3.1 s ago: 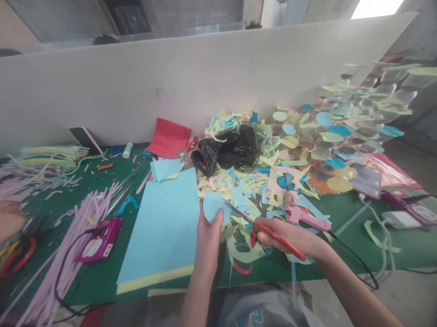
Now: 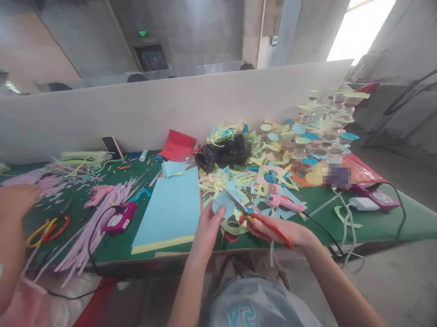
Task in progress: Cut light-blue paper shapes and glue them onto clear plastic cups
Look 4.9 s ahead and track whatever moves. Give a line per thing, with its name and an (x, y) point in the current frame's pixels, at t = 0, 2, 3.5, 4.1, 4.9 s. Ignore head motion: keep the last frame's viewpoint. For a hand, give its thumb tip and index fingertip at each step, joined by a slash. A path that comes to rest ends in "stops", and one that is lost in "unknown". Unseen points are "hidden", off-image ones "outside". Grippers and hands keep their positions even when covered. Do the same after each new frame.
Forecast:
red and yellow scissors: hidden hidden (252, 212) (241, 197) (250, 201)
light-blue paper circle: (223, 204) (218, 211) (212, 211) (215, 211) (233, 215)
left hand: (227, 204)/(227, 197) (218, 204)/(218, 201) (210, 204)/(208, 202) (220, 211)/(217, 200) (228, 211)/(230, 207)

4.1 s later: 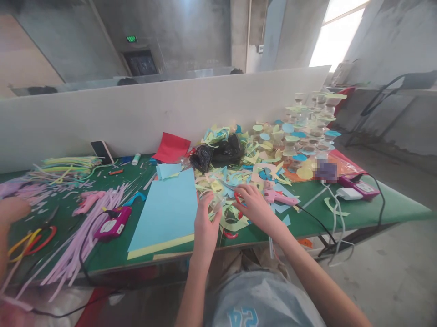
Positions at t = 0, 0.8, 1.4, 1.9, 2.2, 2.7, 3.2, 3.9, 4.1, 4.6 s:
light-blue paper circle: (213, 208) (232, 210) (230, 210) (226, 211) (224, 211) stops
pink hot glue gun: (277, 196) (277, 196) (277, 196) (277, 196) (273, 194) (279, 193) (277, 189) (249, 205) stops
left hand: (219, 207)/(215, 197) (226, 206)/(228, 203) (228, 210)/(227, 202) (229, 215)/(230, 207) (226, 213)/(224, 203) (224, 213)/(220, 204) stops
right hand: (236, 200)/(232, 191) (238, 205)/(232, 201) (238, 206)/(231, 201) (269, 195)/(260, 191) (283, 196)/(277, 191) (285, 198)/(284, 188) (268, 196)/(268, 201) (242, 213)/(250, 222) (242, 214)/(253, 223) (242, 214)/(254, 224)

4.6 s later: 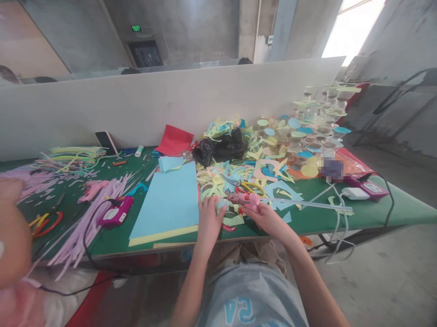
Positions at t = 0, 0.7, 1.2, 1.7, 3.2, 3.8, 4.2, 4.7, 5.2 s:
pink hot glue gun: (249, 200) (252, 198) (245, 200) (244, 201) (248, 201) (248, 201) (248, 201) (271, 191) (293, 189)
right hand: (241, 208)/(253, 218) (245, 207)/(257, 218) (238, 209)/(247, 220) (237, 209)/(247, 219) (241, 211)/(257, 219) (241, 211)/(258, 219) (242, 211)/(257, 220) (261, 199)/(275, 214) (293, 197)/(298, 191)

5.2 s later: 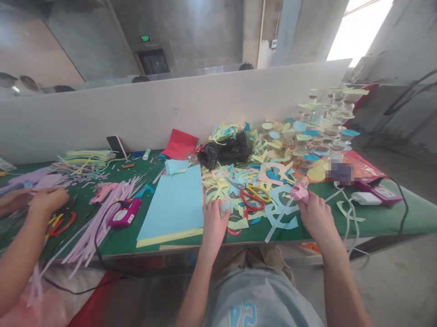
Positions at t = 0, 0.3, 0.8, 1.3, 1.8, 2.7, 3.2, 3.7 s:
left hand: (226, 209)/(224, 204) (225, 210)/(223, 202) (198, 197)/(192, 190) (183, 169)/(179, 167) (177, 168)/(179, 163) (219, 147)/(226, 148) (225, 144)/(227, 142) (222, 144)/(220, 140)
right hand: (299, 200)/(305, 195) (297, 203)/(304, 195) (305, 199)/(307, 194) (297, 197)/(292, 194) (268, 177)/(264, 177) (282, 180)/(277, 180) unknown

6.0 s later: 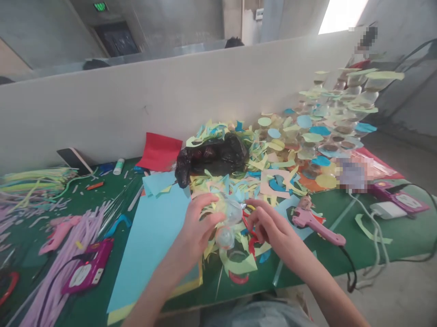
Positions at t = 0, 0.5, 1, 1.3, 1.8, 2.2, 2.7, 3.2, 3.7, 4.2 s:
clear plastic cup: (231, 212) (227, 236) (223, 235) (223, 235) (223, 235) (224, 234) stops
left hand: (214, 221)/(227, 220) (219, 249)/(222, 231) (218, 244)/(218, 227) (220, 244)/(219, 226) (218, 244)/(217, 227) (220, 243)/(219, 227) (221, 243)/(220, 225) (220, 243)/(220, 227) (220, 243)/(220, 228) (205, 243)/(213, 226)
right hand: (256, 207)/(244, 207) (232, 227)/(228, 227) (228, 227)/(222, 226) (229, 227)/(223, 225) (227, 226)/(222, 225) (229, 224)/(224, 223) (230, 225)/(226, 224) (221, 238)/(222, 220) stops

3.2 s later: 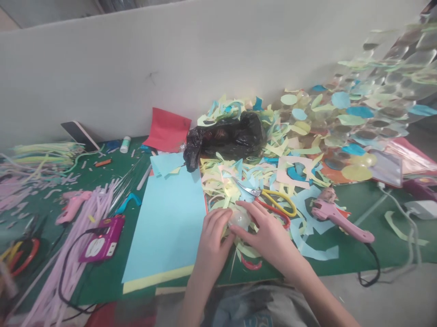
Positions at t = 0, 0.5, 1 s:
left hand: (232, 228)/(233, 213) (232, 228)/(234, 213) (217, 227)/(226, 211)

